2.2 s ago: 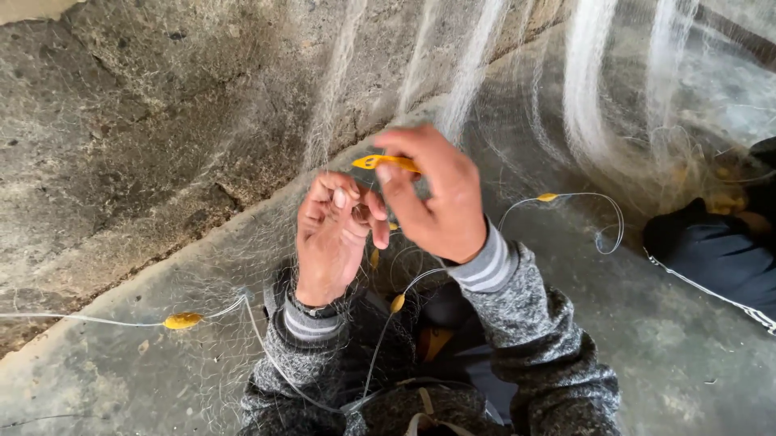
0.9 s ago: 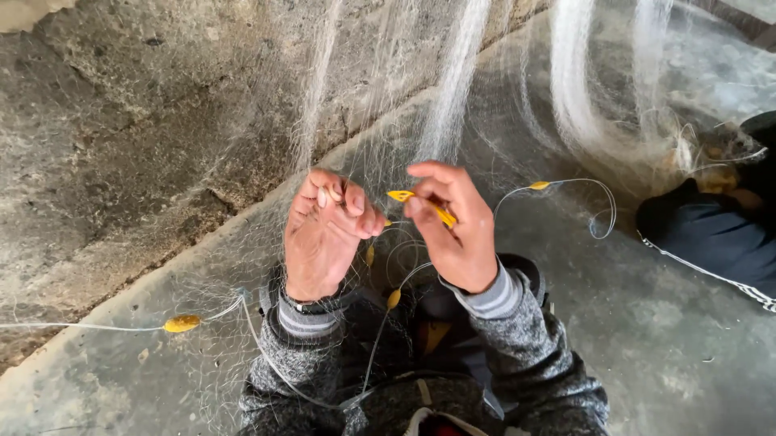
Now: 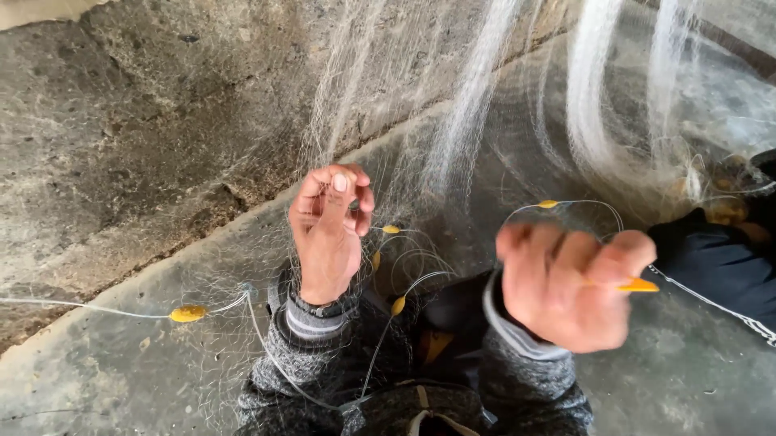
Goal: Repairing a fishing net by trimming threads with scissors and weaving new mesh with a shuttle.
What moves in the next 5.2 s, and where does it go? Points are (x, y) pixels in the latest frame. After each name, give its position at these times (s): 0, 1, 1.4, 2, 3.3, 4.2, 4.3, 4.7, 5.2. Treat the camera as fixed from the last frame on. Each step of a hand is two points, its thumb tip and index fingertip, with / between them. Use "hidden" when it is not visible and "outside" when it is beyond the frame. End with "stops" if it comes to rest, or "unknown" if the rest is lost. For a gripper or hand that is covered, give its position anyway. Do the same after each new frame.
yellow netting shuttle: (628, 285) (552, 303) (527, 188) (463, 186) (455, 159) (425, 197) (386, 227) (303, 274) (307, 251)
clear mesh fishing net with yellow floats: (336, 166) (353, 154) (352, 149) (347, 147) (342, 142) (338, 140) (336, 141) (354, 146) (370, 136)
left hand: (341, 183)/(352, 184) (355, 167)/(358, 170) (357, 161)/(360, 168) (347, 158)/(347, 166) (340, 161)/(346, 161) (332, 155)/(347, 166) (332, 153)/(355, 169) (356, 165)/(373, 172) (374, 155)/(387, 144)
right hand: (600, 281)/(593, 278) (525, 302)/(506, 297) (498, 187)/(485, 186) (438, 187)/(429, 185) (462, 148)/(442, 147) (419, 180)/(402, 182) (383, 209)/(369, 200) (325, 247)/(300, 229) (324, 236)/(316, 220)

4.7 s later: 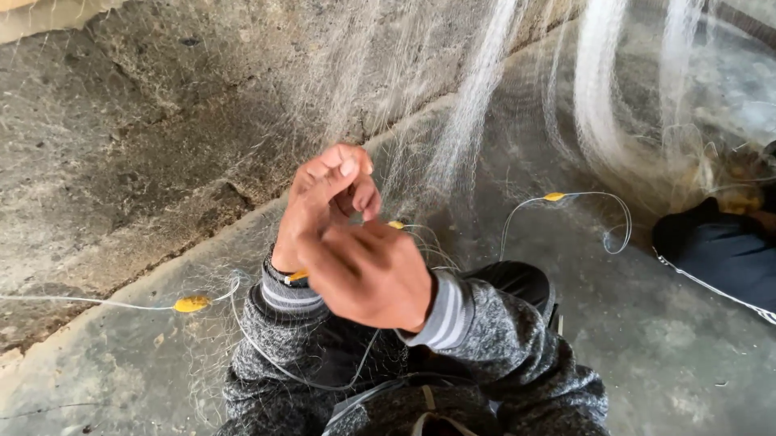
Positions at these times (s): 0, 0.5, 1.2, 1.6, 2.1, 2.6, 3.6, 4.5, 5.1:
yellow netting shuttle: (298, 276) (303, 253) (313, 280) (400, 264) (411, 152) (391, 149) (386, 151) (416, 170) (385, 142)
clear mesh fishing net with yellow floats: (348, 145) (363, 135) (362, 140) (369, 141) (360, 139) (360, 140) (356, 138) stops
left hand: (350, 165)/(368, 171) (368, 154)/(381, 142) (361, 162)/(383, 168) (380, 167)/(390, 166) (360, 159)/(373, 165) (358, 159)/(373, 168) (355, 154)/(373, 164) (352, 150)/(365, 160) (350, 156)/(365, 162)
right hand: (320, 248)/(294, 231) (320, 237)/(311, 221) (336, 262)/(326, 246) (380, 224)/(371, 206) (424, 152)/(405, 151) (410, 146)/(388, 140) (397, 154)/(382, 121) (430, 180)/(409, 168) (404, 138)/(381, 131)

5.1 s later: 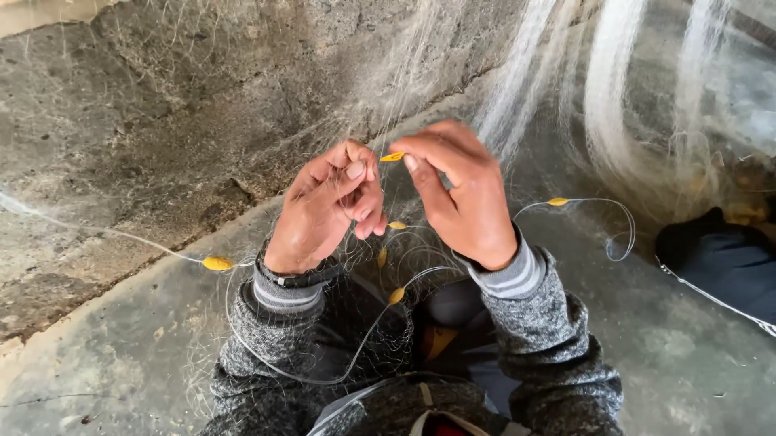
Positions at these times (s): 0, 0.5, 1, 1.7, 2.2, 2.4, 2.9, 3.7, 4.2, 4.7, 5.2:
yellow netting shuttle: (395, 156) (412, 166) (397, 159) (600, 231) (496, 175) (500, 188) (513, 206) (751, 250) (497, 171) (469, 117) (454, 123)
clear mesh fishing net with yellow floats: (360, 149) (361, 149) (357, 148) (350, 144) (347, 132) (338, 130) (325, 135) (330, 143) (335, 142) (330, 134) (340, 130)
left hand: (359, 168)/(374, 175) (363, 167)/(378, 174) (356, 165)/(371, 172) (349, 162)/(365, 169) (348, 151)/(354, 155) (339, 148)/(344, 154) (327, 159)/(337, 161) (339, 161)/(344, 169) (338, 158)/(347, 165) (331, 150)/(332, 159) (343, 151)/(346, 151)
right hand: (414, 152)/(391, 145) (399, 166)/(390, 148) (397, 160)/(392, 134) (582, 208)/(594, 197) (492, 183)/(493, 179) (491, 199)/(491, 193) (497, 220)/(494, 214) (716, 262)/(670, 283) (481, 176)/(475, 165) (466, 104)/(460, 104) (462, 110)/(455, 100)

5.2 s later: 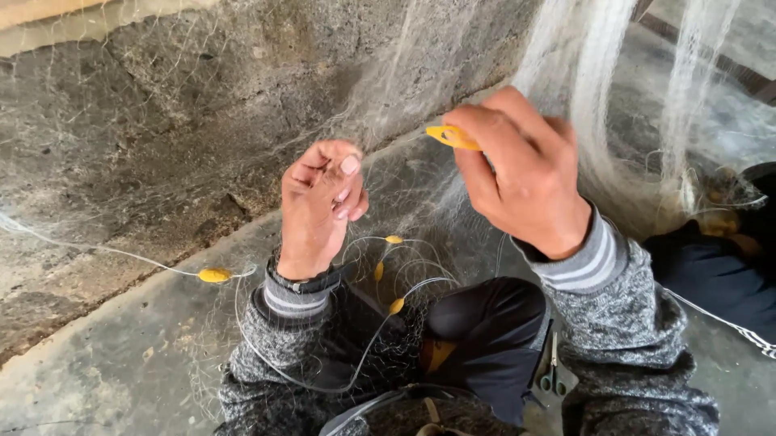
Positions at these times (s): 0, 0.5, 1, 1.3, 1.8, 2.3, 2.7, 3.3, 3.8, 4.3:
yellow netting shuttle: (456, 137) (457, 142) (437, 141) (464, 165) (472, 177) (487, 173) (479, 154) (442, 144) (445, 143) (417, 178)
clear mesh fishing net with yellow floats: (350, 144) (372, 148) (365, 142) (344, 127) (377, 142) (366, 152) (367, 157) (364, 159) (373, 164) (381, 167)
left hand: (353, 163)/(356, 163) (375, 164)/(378, 174) (362, 159)/(369, 156) (326, 145)/(340, 157) (340, 157)/(363, 178) (352, 175)/(365, 195) (357, 180)/(369, 195) (358, 181)/(372, 192) (369, 186)/(383, 197) (378, 195)/(384, 203)
right hand: (463, 125)/(457, 117) (484, 125)/(465, 121) (426, 149)/(420, 161) (443, 168)/(438, 178) (451, 176)/(444, 186) (504, 169)/(479, 163) (467, 160)/(468, 143) (440, 141)/(421, 126) (444, 137)/(435, 122) (397, 191)/(406, 177)

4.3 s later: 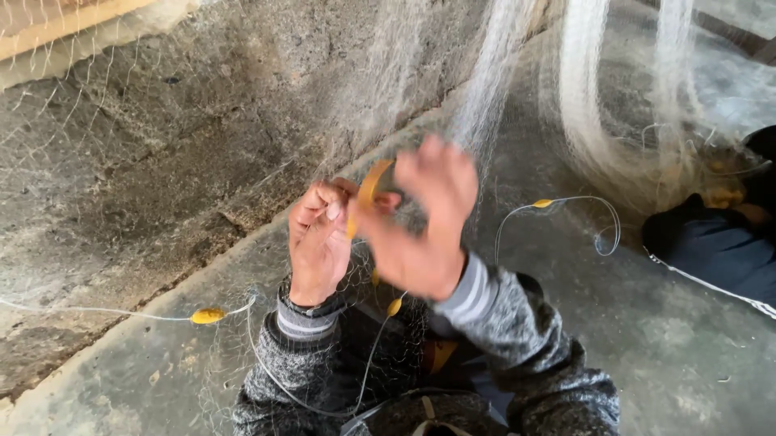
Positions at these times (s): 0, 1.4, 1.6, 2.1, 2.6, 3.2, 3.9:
yellow netting shuttle: (367, 194) (401, 189) (403, 188) (410, 188) (410, 189) (379, 183) (461, 272)
clear mesh fishing net with yellow floats: (336, 183) (352, 191) (351, 190) (351, 189) (349, 188) (353, 190) (342, 184)
left hand: (334, 213)/(344, 219) (361, 210)/(343, 216) (363, 209)/(343, 214) (360, 205)/(339, 211) (360, 205)/(339, 213) (365, 207)/(341, 213) (347, 207)/(341, 210)
right hand: (349, 209)/(355, 195) (400, 185)/(393, 170) (399, 183)/(390, 170) (401, 179)/(397, 170) (402, 183)/(399, 173) (393, 182)/(373, 169) (456, 284)/(444, 279)

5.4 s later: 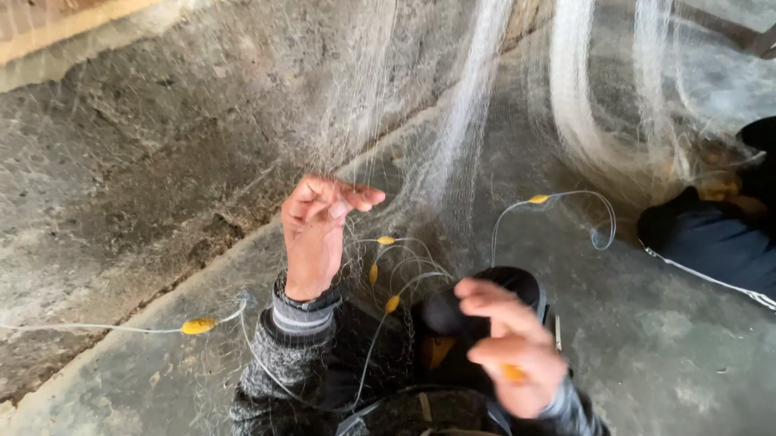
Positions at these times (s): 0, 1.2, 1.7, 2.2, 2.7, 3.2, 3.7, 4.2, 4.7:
yellow netting shuttle: (513, 372) (401, 177) (386, 206) (376, 214) (389, 204) (397, 199) (390, 210) (393, 209) (387, 214)
left hand: (344, 203)/(339, 209) (341, 212)/(337, 219) (344, 217)/(340, 223) (346, 220)/(344, 224) (343, 218)/(342, 223) (336, 216)/(337, 219) (328, 217)/(330, 219) (330, 219)/(334, 219) (333, 229)/(334, 231)
right hand: (491, 364)/(468, 356) (384, 178)/(376, 178) (388, 207)/(378, 199) (385, 213)/(375, 206) (393, 205)/(383, 199) (402, 201)/(386, 193) (395, 211)/(378, 201) (399, 209)/(383, 202) (394, 214)/(377, 208)

